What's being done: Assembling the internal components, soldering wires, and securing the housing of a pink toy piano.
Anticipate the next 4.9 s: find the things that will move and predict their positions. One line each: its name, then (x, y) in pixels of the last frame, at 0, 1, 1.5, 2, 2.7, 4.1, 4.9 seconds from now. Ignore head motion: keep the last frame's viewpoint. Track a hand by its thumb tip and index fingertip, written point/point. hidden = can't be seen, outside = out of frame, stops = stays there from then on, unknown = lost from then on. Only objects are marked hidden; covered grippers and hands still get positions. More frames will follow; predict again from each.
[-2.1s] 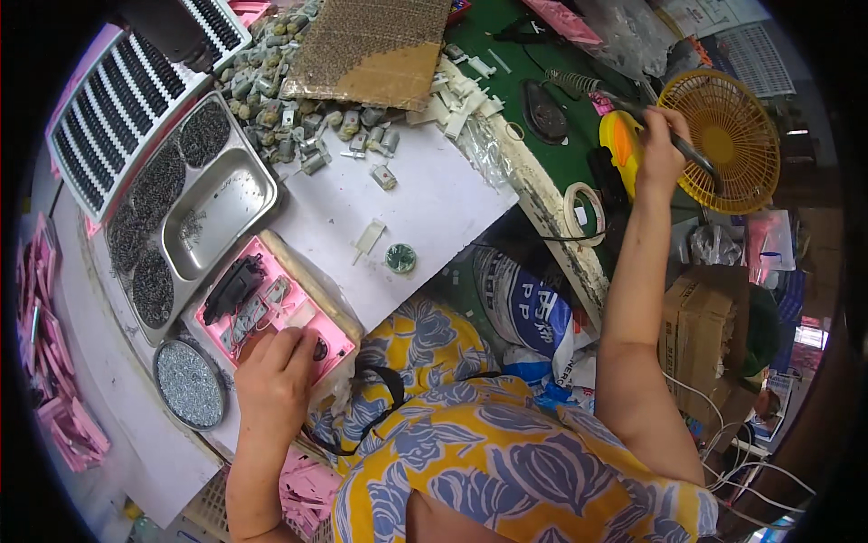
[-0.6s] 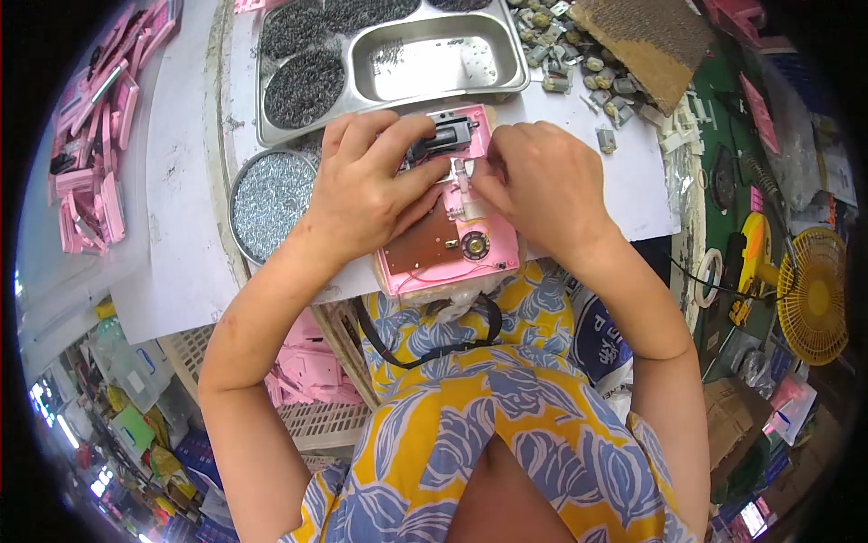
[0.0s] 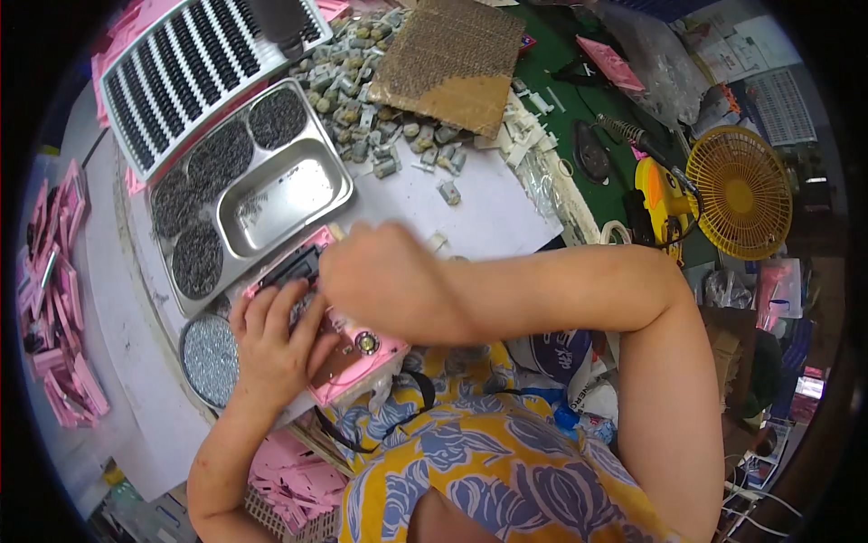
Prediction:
pink plastic back cover: hidden hidden (194, 325) (318, 313) (310, 321) stops
gray electric screwdriver: (278, 19) hidden hidden hidden hidden (431, 330) (542, 303)
left hand: (330, 335)/(318, 295) (347, 380)/(342, 294) (207, 338)/(182, 290) (320, 344)/(254, 303) (249, 363)/(228, 348) (344, 372)/(327, 365) (375, 345)/(355, 359)

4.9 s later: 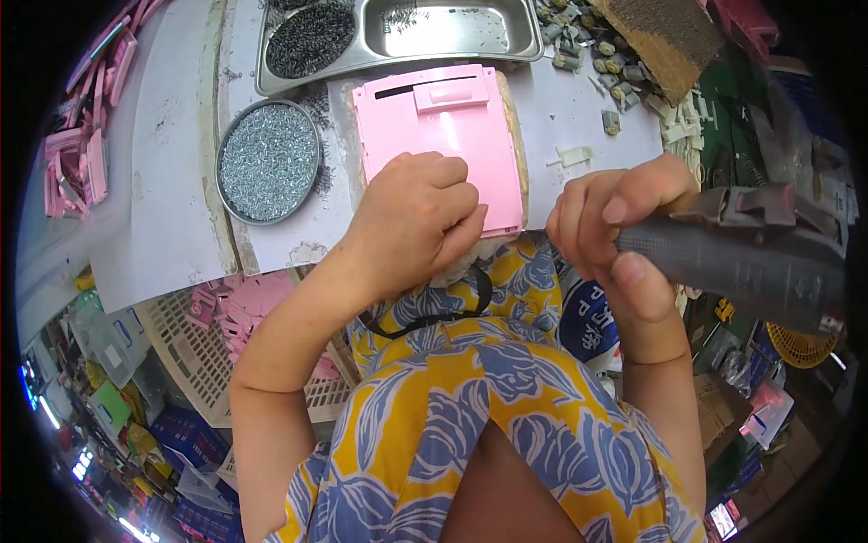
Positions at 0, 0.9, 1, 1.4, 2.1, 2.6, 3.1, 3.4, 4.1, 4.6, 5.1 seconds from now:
gray electric screwdriver: (712, 255) (683, 268) (672, 305) (726, 302) (674, 149) (717, 125) (682, 185) (698, 151) (649, 12) outside outside
left hand: (480, 215)/(451, 220) (465, 227)/(451, 229) (465, 225)/(456, 226) (498, 238)/(506, 221) (285, 168)/(274, 168) (405, 210)/(393, 212) (458, 229)/(466, 209) (360, 159)/(338, 137) (267, 149)/(263, 156) (413, 176)/(389, 181) (415, 168)/(410, 161)
right hand: (620, 264)/(621, 196) (543, 271)/(568, 226) (526, 278)/(551, 252) (685, 370)/(695, 247) (540, 136)/(565, 123) (725, 202)/(686, 68) (651, 275)/(651, 156) (678, 202)/(655, 101) (516, 24)/(526, 4) (495, 11)/outside outside

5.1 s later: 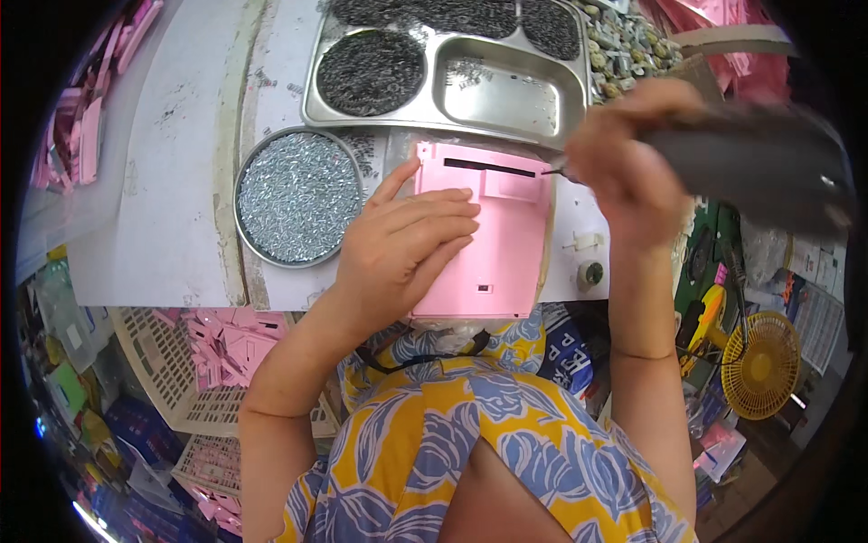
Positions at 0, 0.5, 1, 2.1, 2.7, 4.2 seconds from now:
gray electric screwdriver: (712, 156) (625, 270) (605, 92) (662, 123) (488, 453) (610, 389)
left hand: (464, 241)/(464, 235) (456, 250)/(446, 243) (423, 270)/(415, 253) (413, 249)/(386, 252) (440, 270)/(429, 259) (430, 256)/(427, 247)
right hand: (629, 140)/(622, 105) (609, 321)/(612, 214) (543, 116)/(497, 50) (644, 138)/outside (523, 415)/(519, 302) (617, 354)/(575, 236)

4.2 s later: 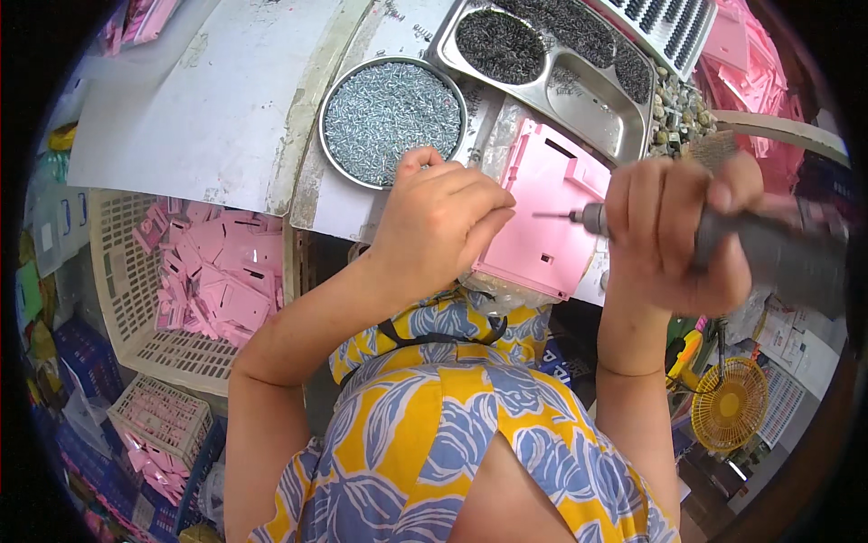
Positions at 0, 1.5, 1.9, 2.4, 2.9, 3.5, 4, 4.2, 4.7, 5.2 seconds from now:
pink plastic back cover: (545, 210) (534, 223) (263, 177) hidden hidden hidden hidden hidden hidden hidden
gray electric screwdriver: (739, 244) (788, 287) (771, 280) (782, 223) (788, 151) stops
pink toy housing with gray mechanism: hidden hidden hidden hidden hidden (518, 227) (547, 199) (534, 213) stops
left hand: (498, 218)/(503, 207) (583, 181)/(595, 172) (205, 192)/(148, 152) (183, 200)/(161, 188) unknown
right hand: (726, 245)/(709, 178) (835, 316)/(845, 272) (803, 310)/(799, 284) (765, 211)/(750, 149) (730, 244)/(760, 215) (613, 165)/(553, 163) (579, 241)/(585, 234) (559, 265)/(567, 249) (562, 300)/(573, 247) (557, 342)/(552, 309)

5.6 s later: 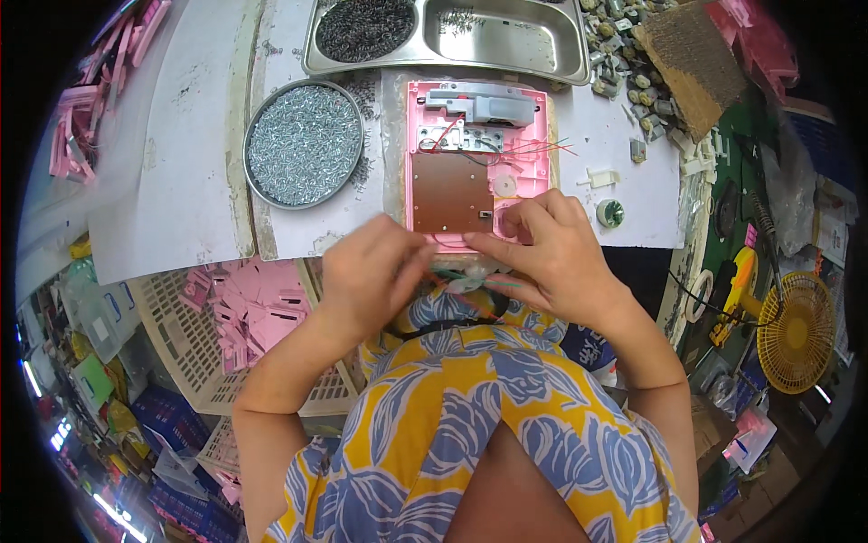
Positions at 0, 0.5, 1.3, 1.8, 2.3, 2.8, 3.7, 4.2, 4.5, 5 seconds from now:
white plastic latch: (601, 178) (601, 178) (601, 178) (601, 178) (601, 178) (601, 178) (602, 172) (644, 129) (606, 175) (533, 213)
small metal spring: hidden hidden hidden hidden hidden hidden hidden hidden (486, 98) (501, 206)
left hand: (424, 250)/(419, 249) (426, 299)/(426, 284) (429, 271)/(428, 252) (427, 274)/(423, 255) (426, 264)/(425, 246) (423, 264)/(421, 245) (436, 132)/(435, 122) (492, 8)/outside (471, 79)/(480, 72) (486, 197)/(480, 179)
right hand: (497, 275)/(487, 241) (433, 264)/(444, 251) outside outside outside (535, 227)/(540, 214) (618, 175)/(614, 159) (649, 146)/(645, 128) (599, 176)/(597, 160) (523, 234)/(526, 196)

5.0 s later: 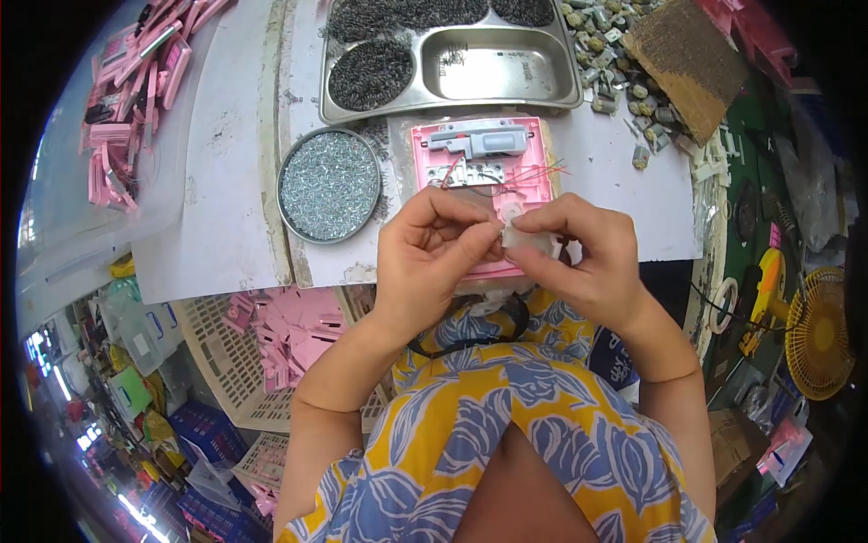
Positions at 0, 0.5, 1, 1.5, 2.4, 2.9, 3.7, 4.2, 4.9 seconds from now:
white plastic latch: (526, 240) (641, 225) (540, 214) (523, 211) stops
small silver motor: hidden hidden hidden hidden (595, 115) (592, 244) (682, 216) (627, 227) (569, 261)
small metal spring: (498, 236) (625, 208) (511, 211) hidden hidden hidden hidden hidden hidden
left hand: (483, 229)/(478, 213) (528, 230)/(528, 217) (470, 251)/(476, 238) (485, 247)/(485, 236) (496, 259)/(503, 229) (592, 259)/(584, 240) (627, 48)/(620, 38) (640, 62)/(633, 53) (537, 282)/(539, 243)
right hand: (520, 259)/(518, 225) (654, 240)/(628, 210) (555, 229)/(556, 204) (538, 222)/(537, 197) (599, 121)/(609, 106) (600, 275)/(592, 233) (676, 240)/(674, 190) (630, 247)/(626, 215) (566, 286)/(556, 231)

